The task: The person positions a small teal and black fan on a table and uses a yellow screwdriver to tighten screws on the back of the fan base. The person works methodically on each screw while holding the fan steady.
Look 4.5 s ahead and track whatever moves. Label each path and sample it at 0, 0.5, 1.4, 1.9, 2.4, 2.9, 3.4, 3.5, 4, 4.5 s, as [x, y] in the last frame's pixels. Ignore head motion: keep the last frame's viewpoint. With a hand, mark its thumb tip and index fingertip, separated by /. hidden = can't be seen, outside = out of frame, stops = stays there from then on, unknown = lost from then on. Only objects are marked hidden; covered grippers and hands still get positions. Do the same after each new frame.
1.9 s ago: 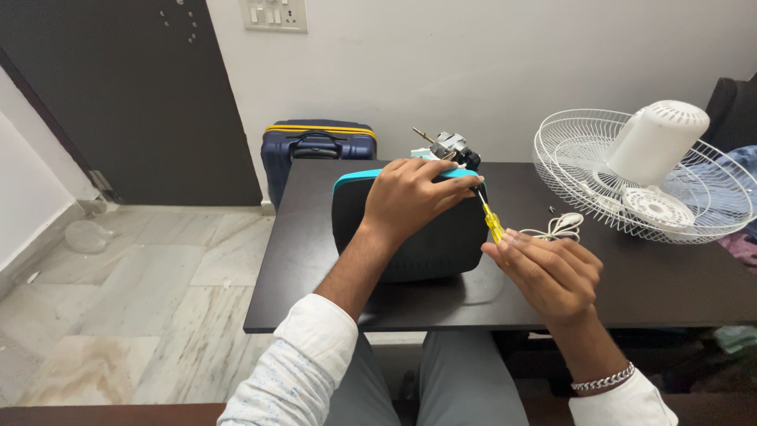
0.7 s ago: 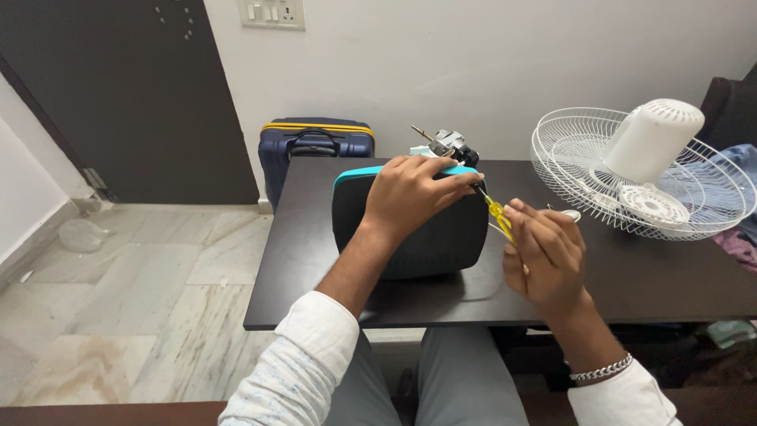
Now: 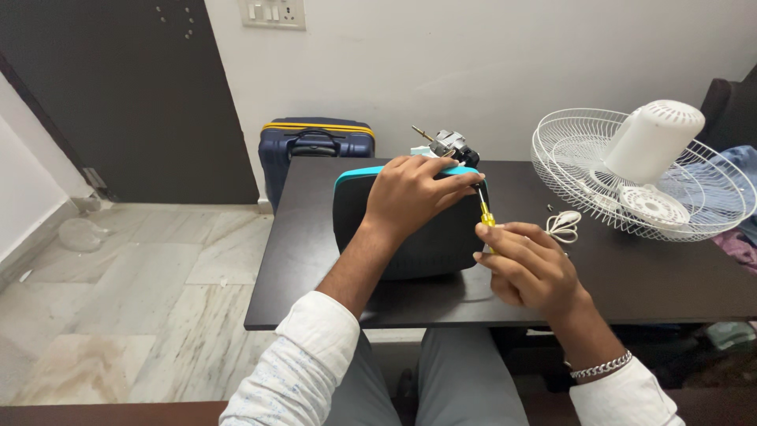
left hand: [470, 188]/[477, 175] [470, 190]/[477, 175] [475, 203]/[476, 177] [474, 193]/[477, 178] stops
right hand: [495, 254]/[484, 252] [473, 277]/[480, 272] [465, 260]/[482, 270] [469, 243]/[468, 232] [470, 245]/[463, 239] [470, 235]/[465, 238] [473, 256]/[466, 250] [472, 258]/[468, 250] [480, 249]/[477, 246] [487, 241]/[498, 242]

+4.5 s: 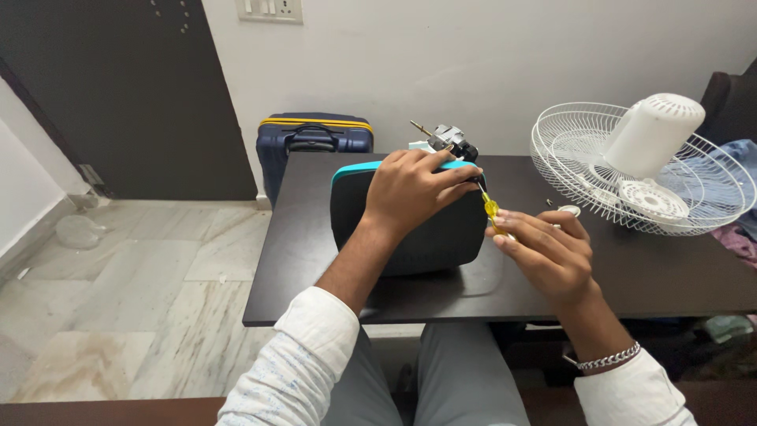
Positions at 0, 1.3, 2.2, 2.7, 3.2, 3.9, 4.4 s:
right hand: [487, 236]/[499, 237] [476, 241]/[473, 237] [486, 236]/[487, 239] [479, 253]/[476, 246] [480, 251]/[476, 243] [489, 245]/[484, 243] [490, 234]/[490, 236]

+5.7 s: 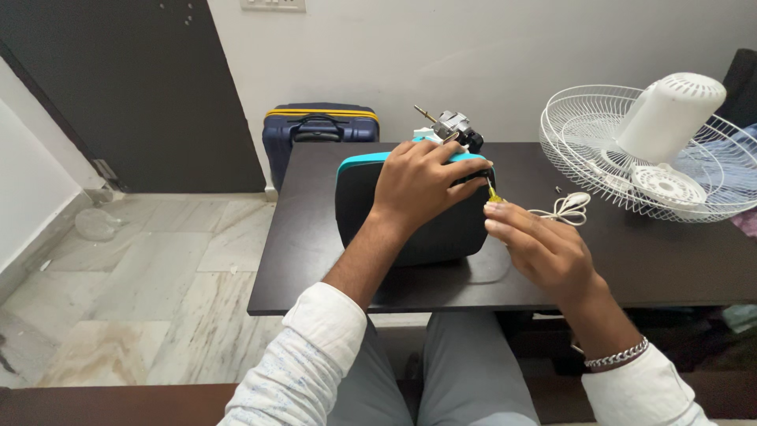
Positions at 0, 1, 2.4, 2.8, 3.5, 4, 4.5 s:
yellow screwdriver: [494, 198] [497, 196] [495, 203] [495, 209] [611, 233] [595, 241] [563, 232]
black rubber foot with screw: hidden hidden hidden hidden [577, 239] [575, 242] [535, 226]
left hand: [485, 181]/[482, 163] [484, 181]/[482, 163] [487, 183]/[488, 164] [494, 183]/[493, 168] [485, 173]/[491, 158] [489, 169]/[487, 151] [343, 212]/[318, 173]
right hand: [498, 223]/[495, 220] [493, 216]/[513, 214] [484, 225]/[501, 229] [475, 227]/[499, 225] [590, 234]/[598, 222] [576, 244]/[584, 232] [538, 235]/[536, 223]

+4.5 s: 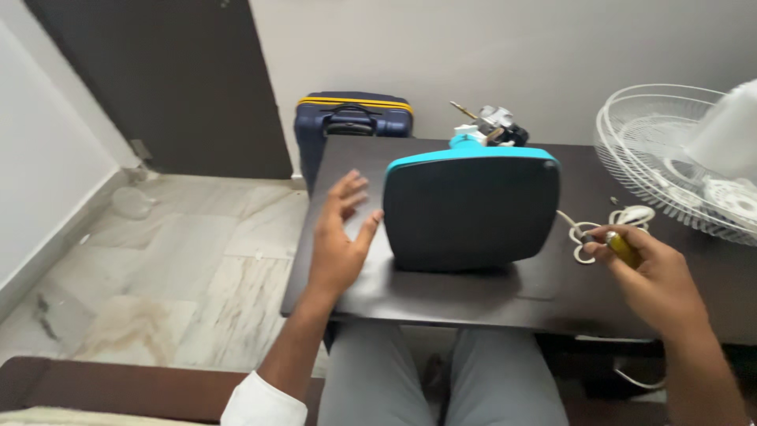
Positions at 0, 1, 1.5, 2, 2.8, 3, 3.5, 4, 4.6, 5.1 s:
yellow screwdriver: [620, 247] [562, 227] [553, 236] [554, 237] [513, 233] [465, 223] [429, 209] [434, 196] stops
black rubber foot with screw: [587, 239] [534, 214] [525, 224] [527, 224] [479, 214] [436, 206] [406, 193] stops
left hand: [379, 213]/[356, 171] [403, 259]/[389, 195] [396, 226]/[396, 189] [408, 223]/[395, 162] [412, 206]/[404, 166] [412, 206]/[402, 165] [411, 208]/[400, 167] [413, 210]/[401, 168] [413, 210]/[400, 167] [412, 209]/[396, 173]
right hand: [590, 249]/[587, 235] [534, 224]/[540, 215] [524, 235]/[529, 224] [526, 235]/[532, 224] [482, 224]/[488, 208] [437, 214]/[442, 199] [412, 201]/[416, 185] [404, 198]/[416, 185] [407, 191]/[422, 192] [404, 193]/[418, 185]

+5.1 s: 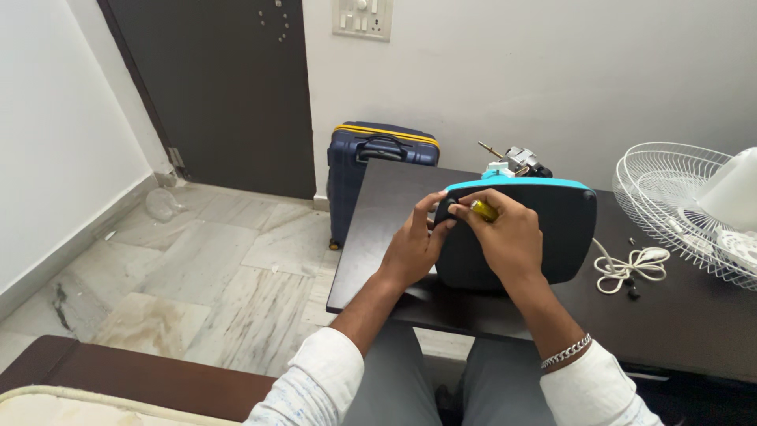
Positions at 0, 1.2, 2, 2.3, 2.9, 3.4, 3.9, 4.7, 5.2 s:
yellow screwdriver: [483, 209] [478, 257] [475, 254] [477, 255] [469, 251] [457, 248] [466, 253] [497, 241] [493, 230]
left hand: [452, 223]/[442, 190] [449, 212]/[448, 194] [451, 213]/[449, 193] [450, 213]/[448, 194] [445, 213]/[446, 194] [440, 212]/[443, 194] [442, 210]/[442, 195] [447, 208]/[441, 194] [448, 215]/[443, 198]
right hand: [453, 206]/[464, 201] [456, 249]/[460, 233] [460, 249]/[457, 231] [459, 250]/[458, 231] [459, 243]/[448, 222] [455, 240]/[440, 218] [453, 245]/[448, 229] [472, 227]/[475, 212] [475, 220]/[461, 212]

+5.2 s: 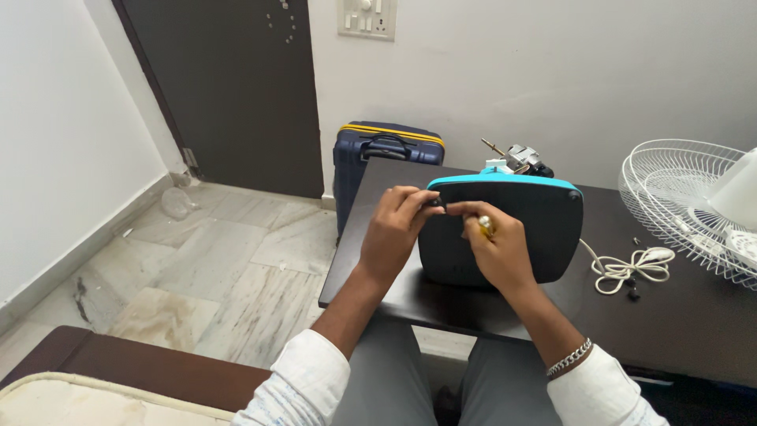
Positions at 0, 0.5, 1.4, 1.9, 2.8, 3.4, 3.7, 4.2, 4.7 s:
yellow screwdriver: [485, 226] [485, 223] [581, 257] [565, 265] [568, 272] [570, 263] [504, 247] [464, 210] [457, 205]
black rubber foot with screw: [436, 202] [460, 209] [547, 245] [538, 255] [542, 260] [547, 245] [479, 235] [442, 203] [443, 201]
left hand: [439, 211]/[434, 194] [451, 220]/[457, 205] [427, 252]/[410, 222] [429, 243]/[416, 227] [420, 216]/[417, 218] [427, 221]/[426, 191] [429, 222]/[427, 192] [429, 224]/[429, 193] [432, 221]/[433, 192]
right hand: [468, 217]/[454, 208] [460, 219]/[459, 204] [546, 249]/[547, 242] [537, 261]/[537, 254] [543, 269]/[544, 258] [544, 253]/[553, 241] [480, 242]/[485, 227] [444, 211]/[447, 195] [443, 208]/[454, 189]

